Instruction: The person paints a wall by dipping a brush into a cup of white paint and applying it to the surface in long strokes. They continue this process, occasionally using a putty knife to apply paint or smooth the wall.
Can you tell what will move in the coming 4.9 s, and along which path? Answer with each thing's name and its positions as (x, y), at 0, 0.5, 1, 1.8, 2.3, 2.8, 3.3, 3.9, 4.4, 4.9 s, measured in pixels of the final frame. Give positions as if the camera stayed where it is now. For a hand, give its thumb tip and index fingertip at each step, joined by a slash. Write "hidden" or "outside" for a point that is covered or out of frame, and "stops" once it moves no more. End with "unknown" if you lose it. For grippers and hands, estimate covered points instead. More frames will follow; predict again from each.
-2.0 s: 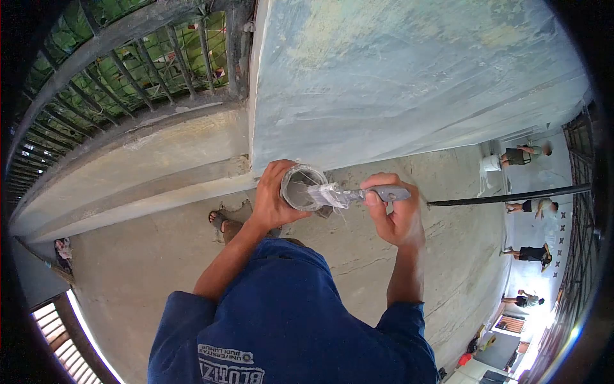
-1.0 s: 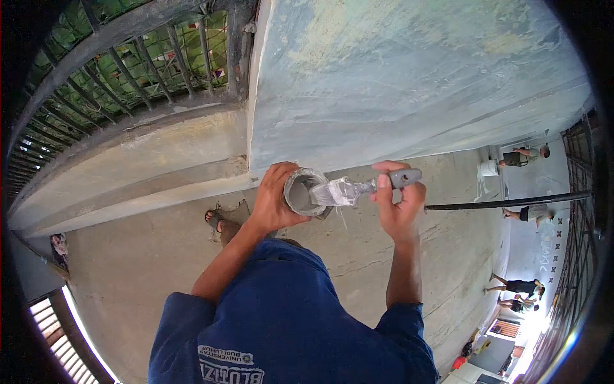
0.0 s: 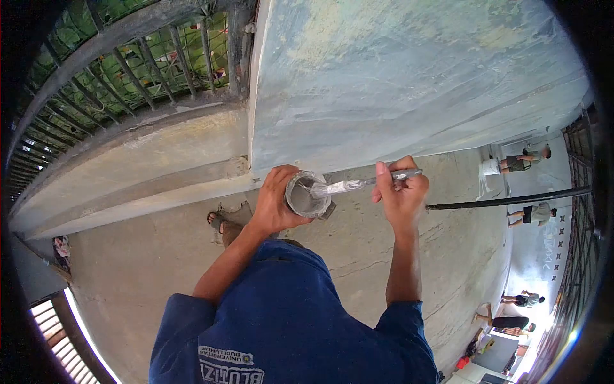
gray-handled paintbrush: (363, 182) (368, 191) (370, 194) (370, 195) (378, 196) (371, 207) (377, 209) (381, 209) (373, 208) (324, 224)
right hand: (376, 165)/(387, 181) (383, 172)/(393, 187) (384, 177)/(394, 191) (386, 177)/(395, 190) (387, 190)/(396, 193) (379, 201)/(389, 204) (389, 200)/(398, 207) (394, 198)/(402, 206) (385, 215)/(393, 208) (345, 251)/(331, 239)

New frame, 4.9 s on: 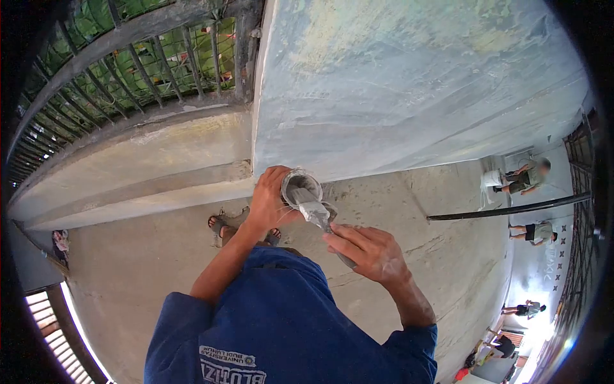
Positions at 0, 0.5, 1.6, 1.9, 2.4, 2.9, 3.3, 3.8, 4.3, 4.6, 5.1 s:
small plastic paint cup: (300, 188) (301, 185) (283, 188) (270, 192) (267, 195) (263, 195) (263, 193) (264, 191) (253, 194) (256, 185) (244, 173)
gray-handled paintbrush: (321, 222) (330, 226) (380, 181) (350, 171) (328, 163) (389, 159) (397, 160) (346, 172) (406, 173) (334, 177) (399, 177)
left hand: (303, 208)/(295, 175) (305, 206)/(294, 172) (293, 205)/(279, 176) (284, 207)/(268, 180) (280, 211)/(265, 183) (276, 209)/(260, 184) (276, 209)/(260, 183) (276, 204)/(261, 180) (266, 208)/(244, 181) (276, 196)/(252, 168) (257, 187)/(234, 161)
right hand: (342, 250)/(327, 236) (346, 256)/(340, 238) (394, 203)/(398, 191) (366, 192)/(366, 181) (346, 183)/(344, 172) (398, 179)/(398, 172) (394, 178)/(398, 175) (352, 198)/(355, 190) (398, 184)/(402, 180) (329, 196)/(332, 188) (393, 187)/(399, 179)

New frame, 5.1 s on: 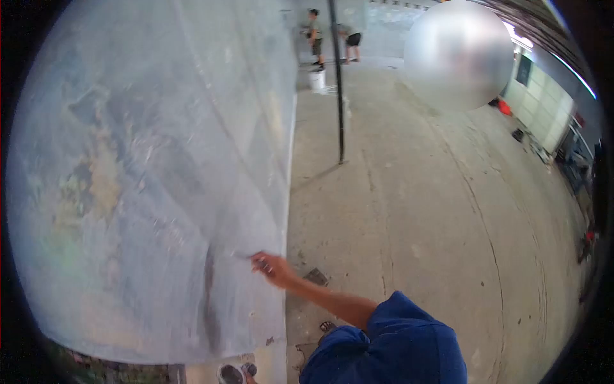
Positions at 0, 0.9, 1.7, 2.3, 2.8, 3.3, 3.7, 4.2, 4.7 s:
small plastic paint cup: (230, 374) (242, 381) outside (248, 382) (248, 378) stops
gray-handled paintbrush: (248, 258) (223, 343) (237, 344) (241, 328) (251, 251) (238, 261) (242, 286) (253, 242) (238, 277)
left hand: (244, 369)/(220, 378) (254, 373)/(229, 380) (255, 378)/outside (260, 375)/(239, 381) (259, 370)/(238, 376) (261, 368)/(233, 377) (261, 368)/(234, 380) (263, 365)/(231, 373) (264, 370)/(236, 377)
right hand: (258, 265)/(251, 259) (246, 339)/(236, 336) (255, 346)/(246, 342) (256, 334)/(243, 329) (262, 261)/(258, 256) (255, 267)/(249, 262) (256, 290)/(252, 287) (260, 253)/(258, 248) (254, 274)/(249, 273)

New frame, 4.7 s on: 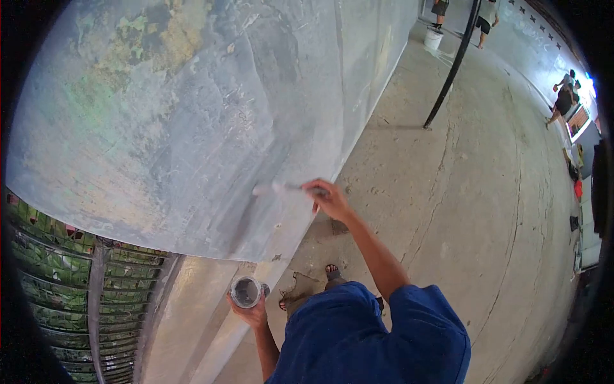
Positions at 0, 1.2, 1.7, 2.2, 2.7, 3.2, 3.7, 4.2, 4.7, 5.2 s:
gray-handled paintbrush: (291, 188) (290, 175) (274, 214) (292, 167) (293, 164) (283, 220) (323, 168) (313, 172) (297, 199) (299, 220)
left hand: (262, 291)/(232, 287) (263, 291)/(234, 287) (266, 289)/(232, 285) (262, 295)/(233, 292) (261, 293)/(231, 292) (259, 297)/(225, 297) stops
right hand: (309, 192)/(305, 189) (313, 186)/(308, 180) (297, 209)/(291, 206) (304, 181)/(302, 174) (310, 171)/(307, 165) (301, 224)/(297, 220) (326, 180)/(326, 174) (320, 188)/(317, 182) (310, 209)/(306, 205) (308, 223)/(305, 220)

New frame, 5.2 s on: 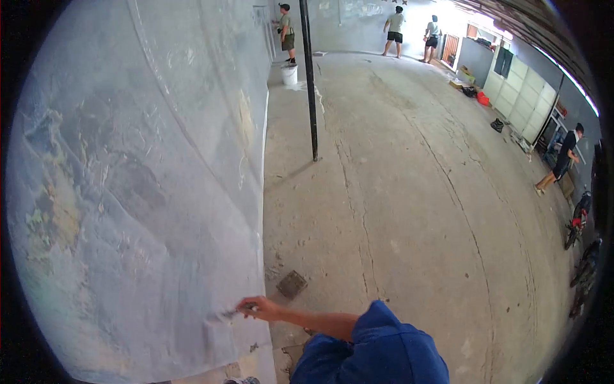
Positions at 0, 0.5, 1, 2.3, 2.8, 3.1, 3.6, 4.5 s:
small plastic paint cup: hidden hidden hidden hidden (237, 379) (235, 381) (234, 383) outside
gray-handled paintbrush: (233, 312) (279, 296) (259, 312) (262, 316) (263, 323) (262, 322) (228, 270) (235, 265)
right hand: (241, 311)/(238, 309) (276, 307)/(273, 304) (267, 315)/(266, 315) (271, 319)/(271, 317) (271, 326)/(271, 325) (270, 324)/(270, 322) (236, 278)/(237, 276) (242, 271)/(243, 269)

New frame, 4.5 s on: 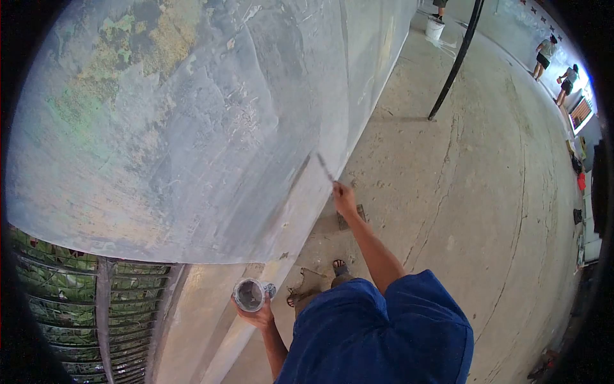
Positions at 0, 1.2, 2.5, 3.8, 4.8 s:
small plastic paint cup: (249, 295) (248, 297) (254, 297) (250, 302) (288, 342)
gray-handled paintbrush: (329, 175) (326, 174) (305, 195) (336, 152) (311, 298)
left hand: (268, 292)/(235, 290) (265, 296)/(234, 292) (269, 294)/(244, 292) (268, 299)/(237, 299) (298, 340)/(278, 338)
right hand: (333, 184)/(334, 182) (330, 182)/(330, 181) (320, 202)/(316, 200) (341, 161)/(339, 160) (321, 298)/(324, 296)

